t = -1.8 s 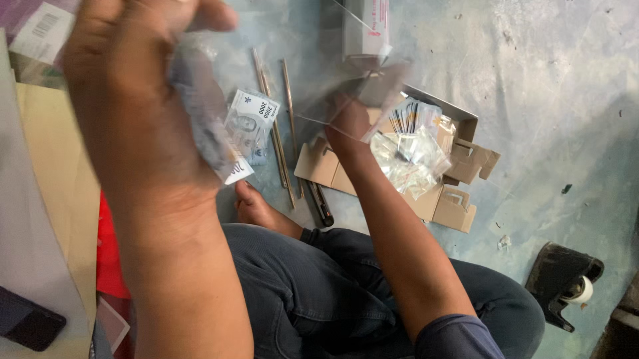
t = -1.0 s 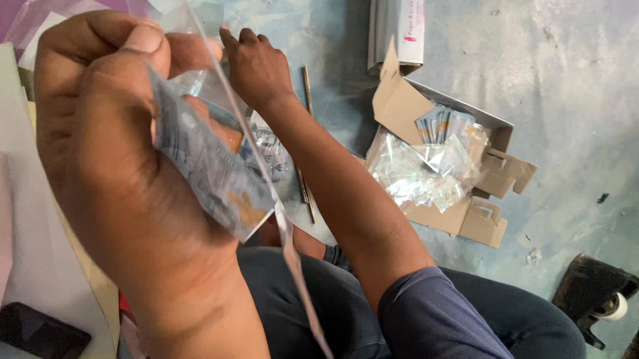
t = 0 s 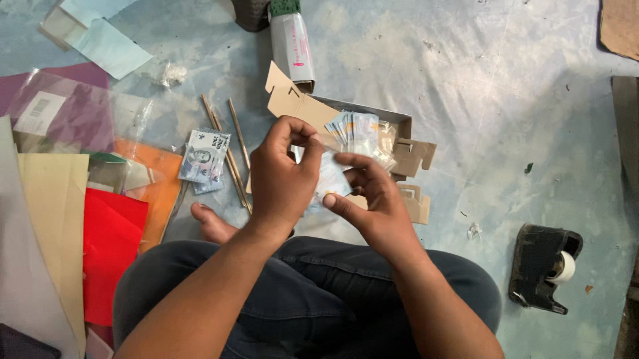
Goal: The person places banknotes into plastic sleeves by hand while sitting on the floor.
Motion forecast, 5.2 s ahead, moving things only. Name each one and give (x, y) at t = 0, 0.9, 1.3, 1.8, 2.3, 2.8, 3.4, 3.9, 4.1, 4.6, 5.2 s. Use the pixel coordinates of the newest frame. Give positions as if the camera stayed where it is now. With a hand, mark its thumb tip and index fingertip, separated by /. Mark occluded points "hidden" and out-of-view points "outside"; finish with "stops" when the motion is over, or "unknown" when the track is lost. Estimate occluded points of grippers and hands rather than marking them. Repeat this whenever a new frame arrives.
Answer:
blue 2000 rupiah banknote: (329, 182) (328, 189) (340, 184) (333, 199) (348, 217) (427, 192) (455, 154) (455, 167) (460, 165) (442, 186) (427, 193)
clear plastic sleeve: (324, 165) (316, 157) (320, 156) (326, 156) (319, 165) (354, 184) (353, 175) (352, 163) (349, 175) (338, 230) (330, 225)
left hand: (312, 138)/(312, 138) (268, 101)/(267, 100) (278, 107)/(275, 106) (299, 123)/(294, 117) (273, 131)/(263, 74) (338, 183)/(340, 184) (346, 182)/(348, 161) (342, 165)/(345, 147) (348, 180)/(353, 159) (354, 210)/(366, 189) (363, 213)/(370, 187)
right hand: (326, 201)/(341, 155) (343, 181)/(339, 155) (368, 172)/(357, 160) (341, 186)/(344, 184) (347, 208)/(351, 204) (439, 195)/(436, 189) (466, 172)/(499, 160) (467, 171)/(534, 133) (471, 181)/(511, 142) (458, 186)/(463, 203) (441, 187)/(445, 200)

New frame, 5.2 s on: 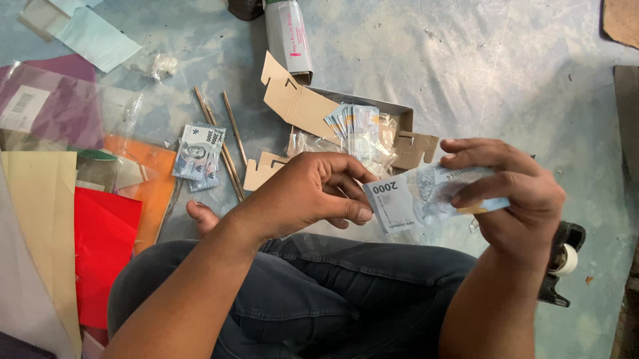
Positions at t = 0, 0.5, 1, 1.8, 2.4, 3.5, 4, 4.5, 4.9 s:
blue 2000 rupiah banknote: (437, 194) (397, 177) (392, 188) (349, 160) (341, 150) (340, 139) (352, 147) (358, 140) (355, 145)
clear plastic sleeve: (334, 227) (326, 206) (346, 156) (316, 121) (310, 113) (327, 118) (348, 145) (359, 143) (359, 150)
left hand: (371, 217)/(377, 188) (368, 204)/(367, 187) (376, 171)/(384, 169) (355, 150)/(368, 125) (335, 136)/(359, 116) (348, 142)/(384, 139) (382, 175)/(405, 162) (379, 174)/(391, 179) (363, 173)/(376, 177)
right hand: (452, 189)/(457, 202) (433, 171)/(426, 123) (391, 196)/(389, 180) (364, 185)/(361, 181) (367, 185)/(359, 182) (369, 199)/(360, 176) (382, 183)/(374, 172) (387, 175)/(392, 188) (387, 176)/(392, 185)

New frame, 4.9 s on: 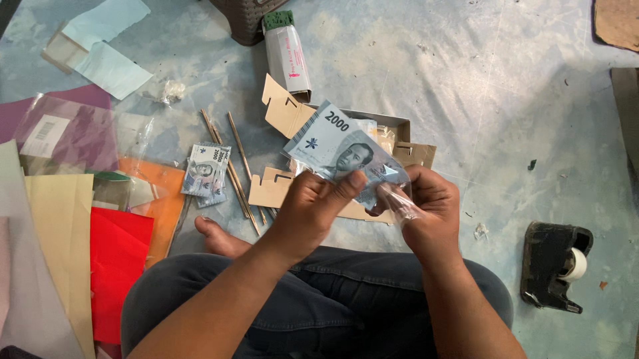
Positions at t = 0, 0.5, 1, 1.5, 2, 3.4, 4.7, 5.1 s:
blue 2000 rupiah banknote: (346, 155) (351, 223) (356, 213) (373, 231) (388, 255) (409, 299) (377, 236) (363, 206)
clear plastic sleeve: (351, 160) (356, 211) (359, 206) (373, 229) (388, 253) (409, 296) (377, 236) (363, 206)
left hand: (353, 180)/(367, 184) (363, 193)/(374, 189) (358, 183)/(365, 154) (364, 205)/(369, 201) (374, 247)/(392, 227) (389, 295)/(418, 270) (360, 244)/(380, 213) (353, 195)/(360, 158)
right hand: (379, 183)/(384, 191) (467, 159)/(365, 163) (389, 191)/(395, 161) (396, 198)/(389, 186) (591, 210)/(596, 201) (561, 320)/(561, 327) (380, 240)/(400, 193) (357, 207)/(375, 166)

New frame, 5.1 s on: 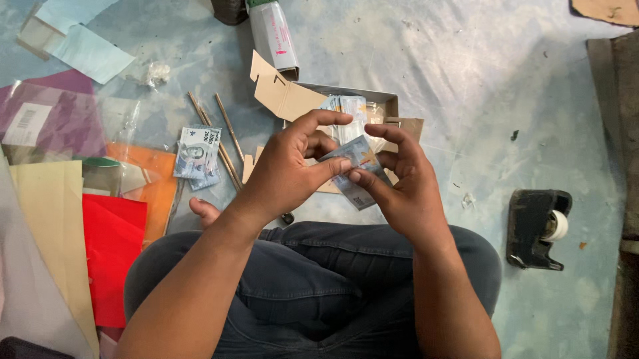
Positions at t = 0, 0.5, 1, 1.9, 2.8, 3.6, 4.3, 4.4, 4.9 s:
blue 2000 rupiah banknote: (357, 172) (309, 141) (192, 159) (190, 144) stops
clear plastic sleeve: (357, 172) (309, 141) (192, 159) (190, 144) stops
clear plastic sleeve: hidden hidden (314, 142) (309, 146) (301, 134) (291, 122) (282, 108) (283, 103) (278, 104)
left hand: (347, 159)/(353, 122) (294, 136)/(293, 98) (188, 187)/(189, 174) (282, 153)/(287, 136) (277, 115)/(288, 117) (275, 111)/(281, 102) (269, 95)/(270, 91) (265, 92)/(265, 87) (261, 93)/(262, 89)
right hand: (351, 171)/(367, 131) (351, 165)/(371, 115) (339, 152)/(345, 132) (334, 170)/(333, 158) (362, 139)/(369, 135) (354, 154)/(365, 143) (335, 133)/(345, 129) (317, 156)/(328, 146) (311, 175)/(307, 159)

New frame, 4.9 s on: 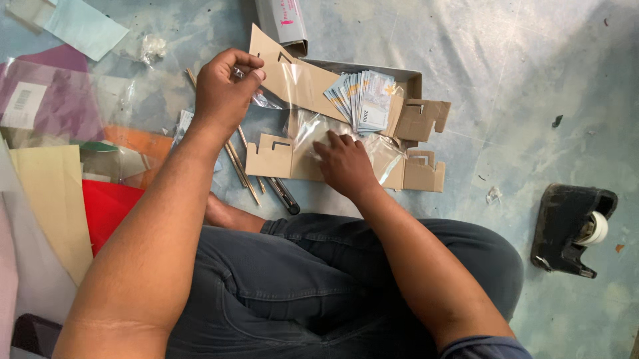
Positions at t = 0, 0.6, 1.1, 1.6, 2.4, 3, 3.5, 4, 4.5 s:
clear plastic sleeve: (280, 86) (279, 88) (277, 87) (274, 82) (275, 83) (290, 94) (308, 119) (315, 129) (318, 142)
blue 2000 rupiah banknote: hidden hidden hidden hidden (375, 97) (375, 97) (375, 97) (373, 105) (400, 98)
left hand: (261, 72)/(262, 66) (263, 74)/(264, 69) (259, 71)/(260, 66) (257, 66)/(258, 61) (253, 67)/(255, 64) (272, 77)/(270, 71) (310, 145)/(318, 97) (302, 143)/(309, 122) (316, 165)/(323, 130)
right hand: (320, 162)/(315, 144) (354, 147)/(336, 128) (360, 176)/(362, 164) (343, 148)/(342, 141) (314, 148)/(320, 130) (314, 117)/(314, 113) (309, 133)/(313, 106) (370, 119)/(392, 109) (406, 95)/(413, 84)

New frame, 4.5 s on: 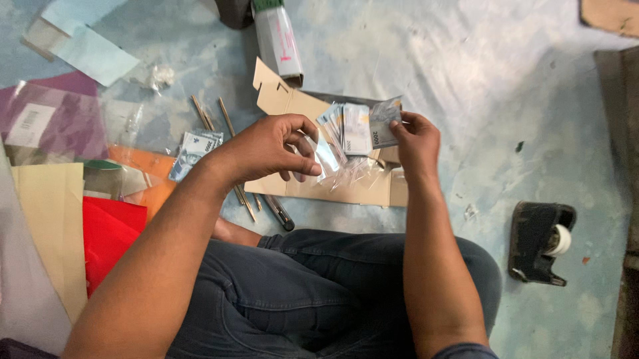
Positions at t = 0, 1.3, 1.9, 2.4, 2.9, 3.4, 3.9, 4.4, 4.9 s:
clear plastic sleeve: (319, 155) (346, 159) (345, 187) (335, 186) (333, 197) (322, 199) (323, 201) (325, 202) (334, 206)
blue 2000 rupiah banknote: (385, 123) (415, 153) (409, 157) (394, 154) (377, 159) (370, 160) (370, 166) (375, 171) (360, 186)
left hand: (317, 175)/(322, 146) (336, 171)/(335, 164) (344, 194)/(350, 183) (349, 187)/(346, 174) (355, 196)/(362, 182) (356, 195)/(353, 185) (354, 191)/(350, 190) (353, 198)/(349, 186) (356, 204)/(350, 186)
right hand: (390, 121)/(395, 113) (434, 153)/(438, 147) (432, 174)/(416, 190) (413, 170)/(408, 184) (411, 176)/(394, 191) (401, 173)/(389, 190) (393, 171)/(394, 157) (397, 172)/(408, 165) (376, 187)/(386, 182)

